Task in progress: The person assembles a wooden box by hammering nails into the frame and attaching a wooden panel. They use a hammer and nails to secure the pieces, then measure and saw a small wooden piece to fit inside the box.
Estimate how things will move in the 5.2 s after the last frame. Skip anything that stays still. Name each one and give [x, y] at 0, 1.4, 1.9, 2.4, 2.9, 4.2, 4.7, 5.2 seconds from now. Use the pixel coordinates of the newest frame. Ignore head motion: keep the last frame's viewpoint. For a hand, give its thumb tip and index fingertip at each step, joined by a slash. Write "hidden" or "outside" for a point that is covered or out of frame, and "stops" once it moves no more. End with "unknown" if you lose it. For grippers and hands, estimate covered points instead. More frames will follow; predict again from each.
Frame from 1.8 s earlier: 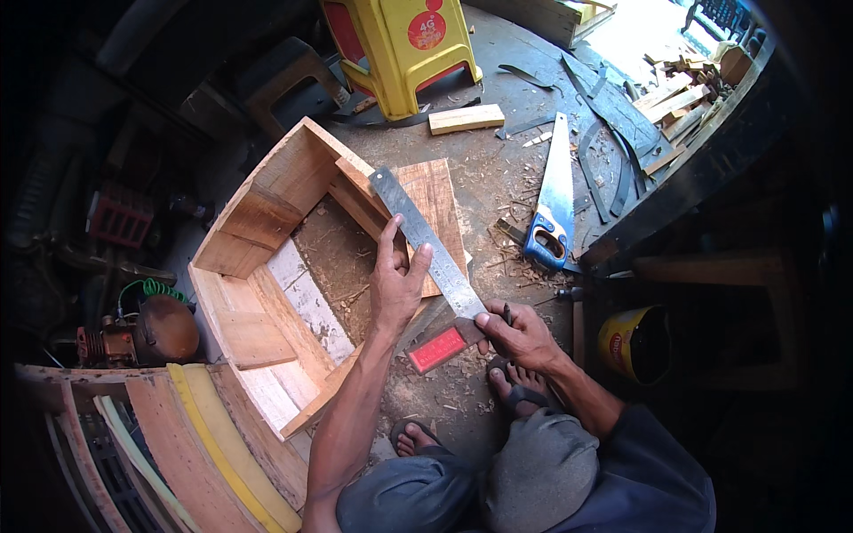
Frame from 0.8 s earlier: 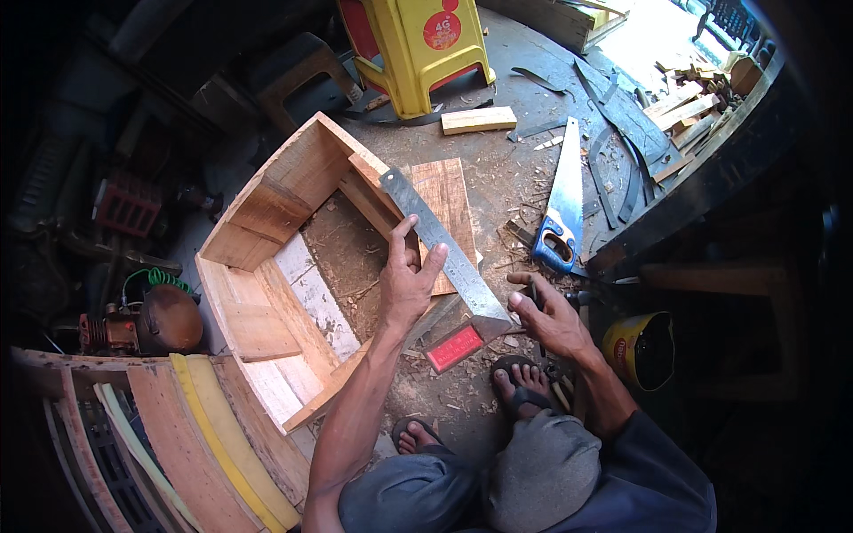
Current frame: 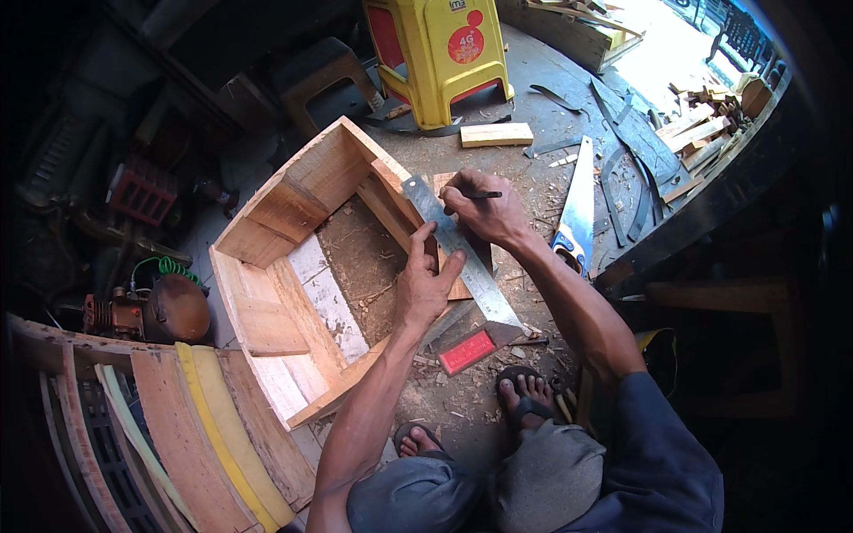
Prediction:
steel try square with red handle: [467, 265] [469, 268] [466, 267] [549, 240] [562, 317] [549, 330] stops
black marking pen: [481, 195] [504, 239] [533, 259] [597, 302] [580, 315] hidden hidden hidden
hand saw with blue handle: [577, 219] [577, 219] [577, 219] [577, 219] [577, 219] [580, 314] [552, 299] [552, 306]
short wide wooden plank: [460, 237] [464, 223] [460, 226] [457, 235] [455, 228] [472, 212] [457, 228] [456, 231]
left hand: [460, 255]/[432, 225] [460, 257]/[431, 229] [458, 256]/[428, 227] [443, 248]/[422, 241] [441, 237]/[437, 241] [450, 209]/[440, 192] [431, 226]/[421, 203] [435, 241]/[419, 208]
right hand: [447, 186]/[450, 191] [484, 259]/[499, 265] [501, 284]/[506, 282] [551, 301]/[546, 301] [583, 325]/[587, 302] [639, 427]/[669, 350] [587, 420]/[605, 355] [586, 434]/[598, 372]

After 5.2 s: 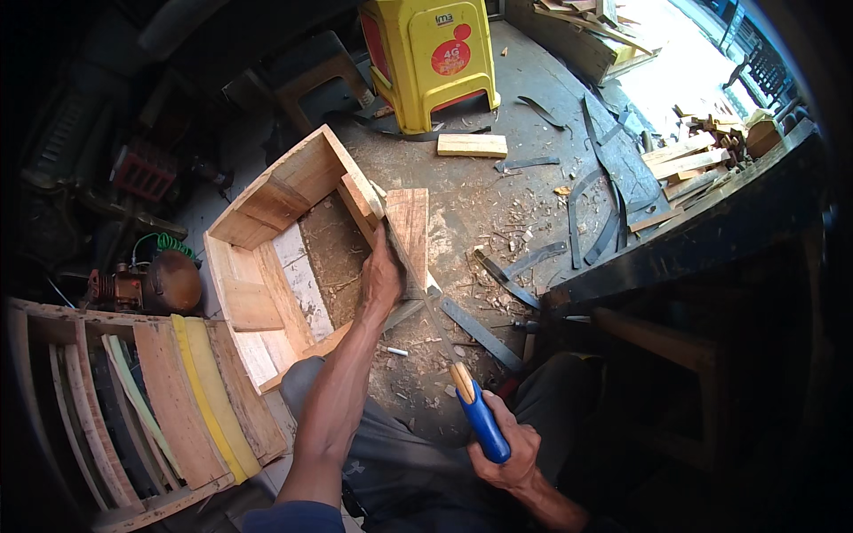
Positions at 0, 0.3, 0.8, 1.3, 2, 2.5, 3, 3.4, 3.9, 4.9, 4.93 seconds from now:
hand saw with blue handle: [443, 336] [439, 344] [434, 314] [436, 304] [423, 309] [398, 269] [399, 247] [398, 245] [423, 311] [392, 267] [384, 242]
short wide wooden plank: [409, 243] [409, 244] [409, 242] [414, 242] [416, 244] [419, 240] [426, 232] [426, 231] [428, 238] [427, 239] [430, 230]
left hand: [389, 250]/[380, 219] [383, 246]/[378, 220] [389, 249]/[385, 219] [387, 245]/[383, 215] [393, 250]/[382, 227] [395, 248]/[394, 245] [402, 245]/[401, 251] [402, 243]/[403, 250] [399, 242]/[400, 249] [399, 244]/[401, 255] [402, 245]/[403, 255]
right hand: [475, 436]/[488, 391] [475, 444]/[489, 395] [483, 424]/[485, 368] [485, 416]/[492, 357] [468, 414]/[480, 353] [436, 355]/[446, 295] [434, 328]/[442, 272] [433, 331]/[443, 276] [470, 414]/[481, 359] [467, 411]/[477, 358] [465, 402]/[475, 350]

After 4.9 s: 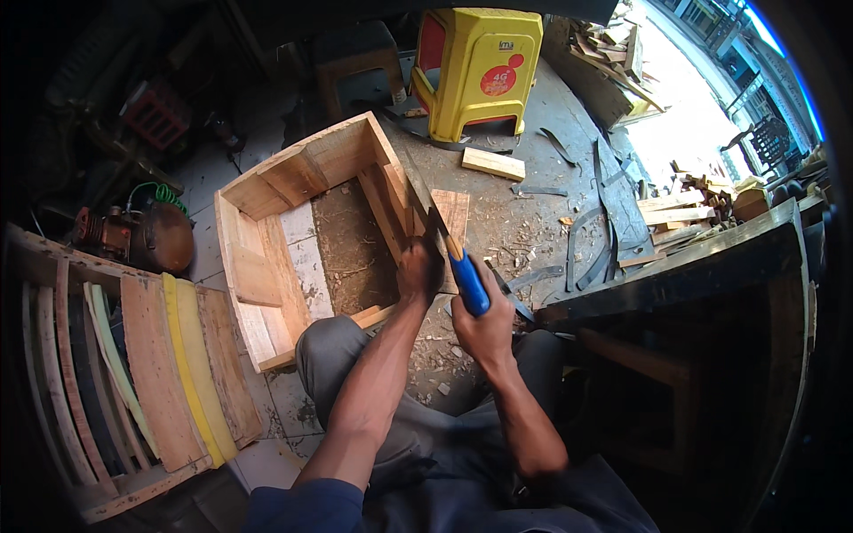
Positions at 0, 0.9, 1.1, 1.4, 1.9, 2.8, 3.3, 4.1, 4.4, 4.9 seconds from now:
hand saw with blue handle: [444, 232] [438, 208] [486, 329] [460, 282] [487, 341] [486, 347] [470, 285] [487, 335] [471, 305] [484, 337]
right hand: [493, 387]/[510, 339] [464, 290]/[474, 250] [505, 415]/[523, 371] [478, 361]/[492, 318] [504, 417]/[522, 375] [503, 424]/[521, 378] [487, 375]/[506, 331] [502, 418]/[519, 376] [486, 377]/[501, 334] [500, 414]/[518, 371]

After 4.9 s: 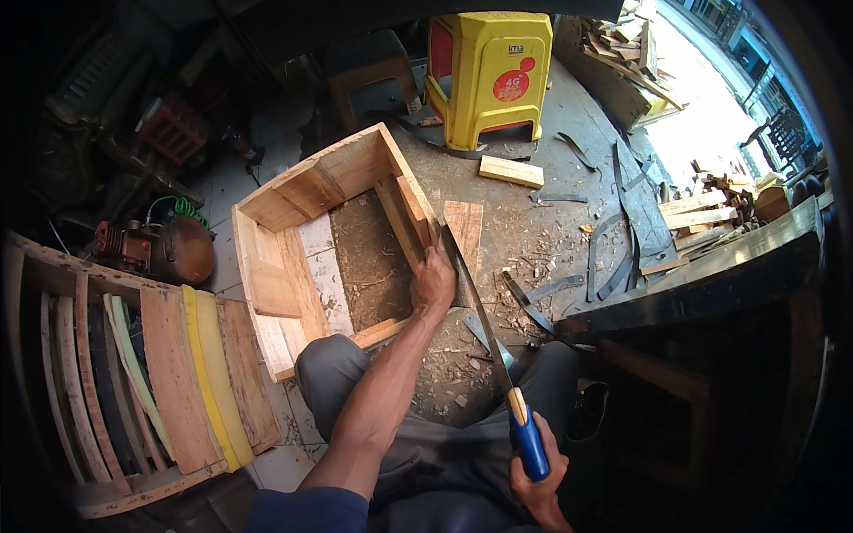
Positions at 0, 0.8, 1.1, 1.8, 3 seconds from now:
hand saw with blue handle: [498, 358] [466, 290] [450, 228] [500, 367] [495, 332]
short wide wooden plank: [464, 251] [455, 250] [464, 229] [461, 251] [466, 247]
right hand: [512, 435]/[532, 393] [487, 367]/[501, 323] [473, 312]/[484, 267] [519, 445]/[536, 404] [514, 412]/[530, 366]

